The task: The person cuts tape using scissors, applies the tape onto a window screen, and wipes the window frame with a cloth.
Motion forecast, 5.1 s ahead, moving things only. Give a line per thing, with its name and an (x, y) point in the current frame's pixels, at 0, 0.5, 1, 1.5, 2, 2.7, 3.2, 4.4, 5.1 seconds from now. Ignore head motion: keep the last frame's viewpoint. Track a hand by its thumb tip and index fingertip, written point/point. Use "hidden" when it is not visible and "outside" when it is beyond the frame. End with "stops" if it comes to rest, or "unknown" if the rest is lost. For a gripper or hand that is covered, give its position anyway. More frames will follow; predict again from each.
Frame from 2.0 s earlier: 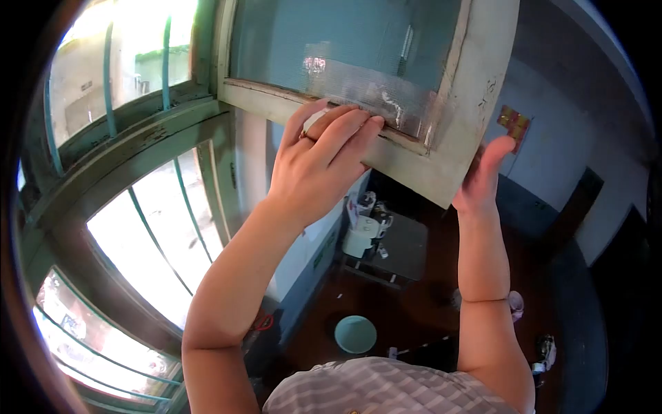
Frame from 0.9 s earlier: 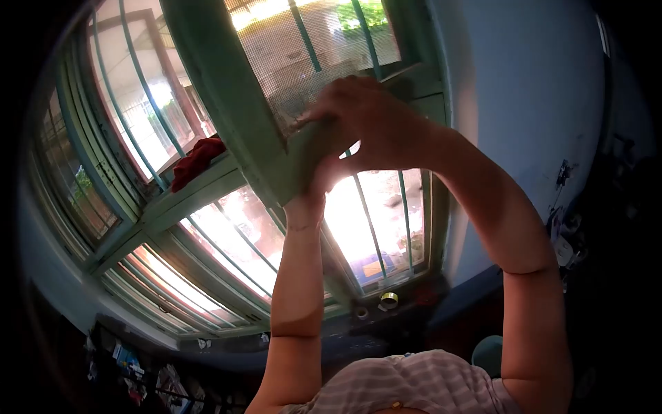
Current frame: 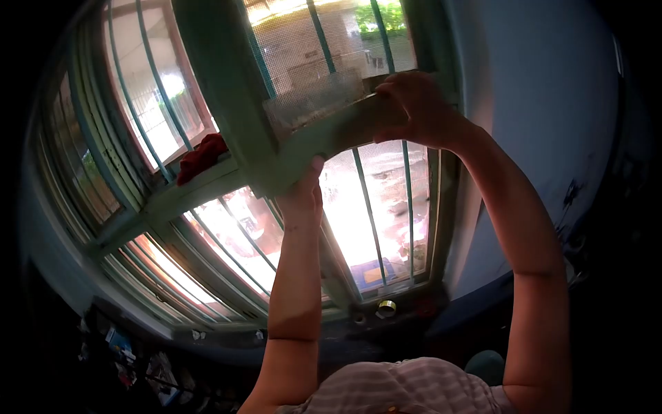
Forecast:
green-framed window screen: (321, 36) (293, 37) outside (257, 3) outside (301, 32) (313, 28) (536, 20) (540, 29)
left hand: (317, 159)/(295, 137) (233, 176)/(227, 165) (196, 50)/(172, 30) (247, 171)/(245, 154) (261, 160)/(240, 131) (269, 163)/(241, 130) (227, 155)/(229, 133) (425, 81)/(425, 83) (416, 72)/(418, 73)
right hand: (381, 136)/(381, 90) (356, 124)/(364, 104) (362, 132)/(365, 95) (348, 121)/(345, 88) (348, 122)/(349, 88) (348, 120)/(347, 88) (364, 116)/(368, 100) (572, 201)/(582, 169) (544, 149)/(545, 112)

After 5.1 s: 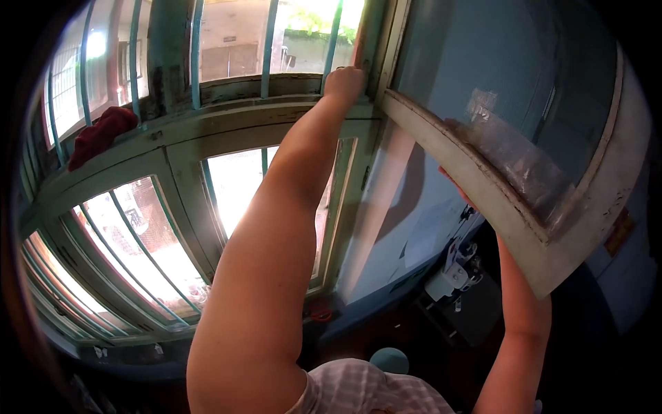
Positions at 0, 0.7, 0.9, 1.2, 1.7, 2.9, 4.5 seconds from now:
green-framed window screen: (512, 83) (291, 34) (272, 20) (274, 18) (274, 8) outside outside
left hand: (354, 80)/(354, 81) (186, 116)/(186, 115) (91, 153)/(95, 147) (108, 152)/(107, 137) (198, 143)/(172, 101) (128, 277)/(126, 278) unknown
right hand: (480, 182)/(490, 151) (325, 137)/(320, 97) (288, 121)/(287, 88) (275, 109)/(278, 79) (262, 113)/(279, 75) (161, 142)/(148, 117) unknown

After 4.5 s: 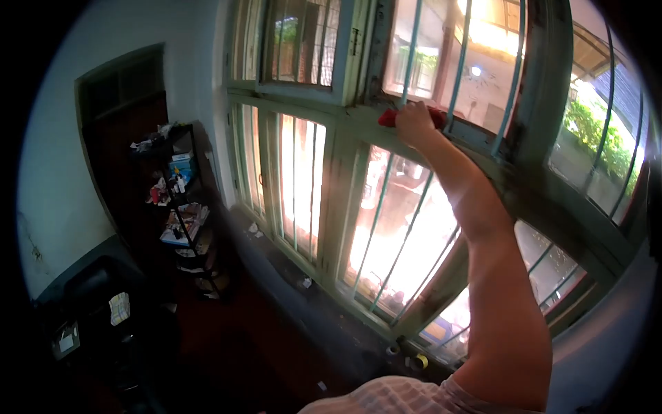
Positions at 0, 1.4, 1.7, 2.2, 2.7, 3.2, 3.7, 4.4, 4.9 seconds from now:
red cloth: hidden (394, 118) (435, 133) (480, 154) (479, 156) (478, 156) outside outside outside

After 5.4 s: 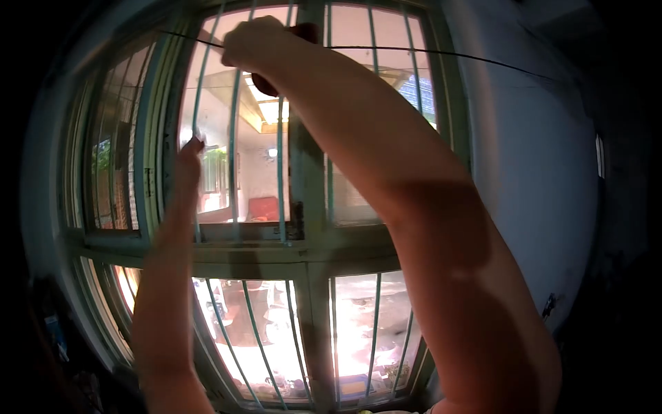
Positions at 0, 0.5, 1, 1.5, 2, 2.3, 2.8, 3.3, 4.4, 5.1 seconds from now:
red cloth: (279, 62) (307, 14) (496, 64) (575, 180) (544, 213) (489, 238) (447, 288) outside outside outside
left hand: (197, 142)/(196, 137) (220, 10)/(224, 17) (232, 4)/(233, 8) (227, 14)/(230, 21) (203, 43)/(207, 52) (144, 187)/(144, 195) (165, 281)/(168, 280) outside outside outside
right hand: (229, 56)/(240, 52) (254, 37)/(248, 32) (455, 43)/(449, 40) (569, 155)/(569, 152) (541, 186)/(540, 180) (477, 216)/(481, 211) (432, 272)/(427, 256) outside/(336, 408) outside/(382, 412) outside/(397, 412)

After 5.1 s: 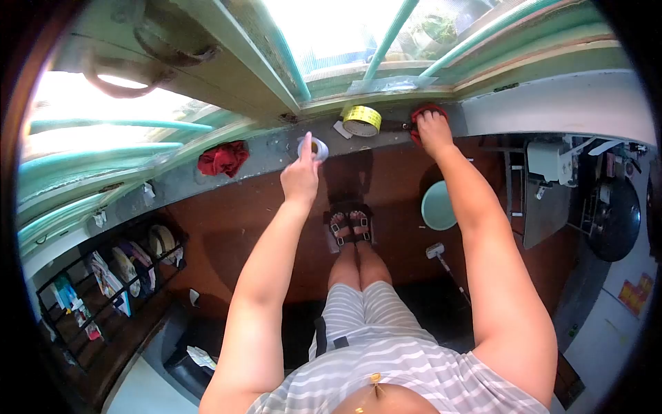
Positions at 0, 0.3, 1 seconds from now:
white tape roll: (313, 150) (333, 183) (354, 180)
red-handled scissors: (417, 126) (448, 141) (403, 160)
left hand: (316, 163)/(308, 137) (337, 199)/(308, 174) (359, 193)/(338, 169)
right hand: (425, 130)/(423, 118) (448, 152)/(456, 136) (386, 159)/(391, 156)

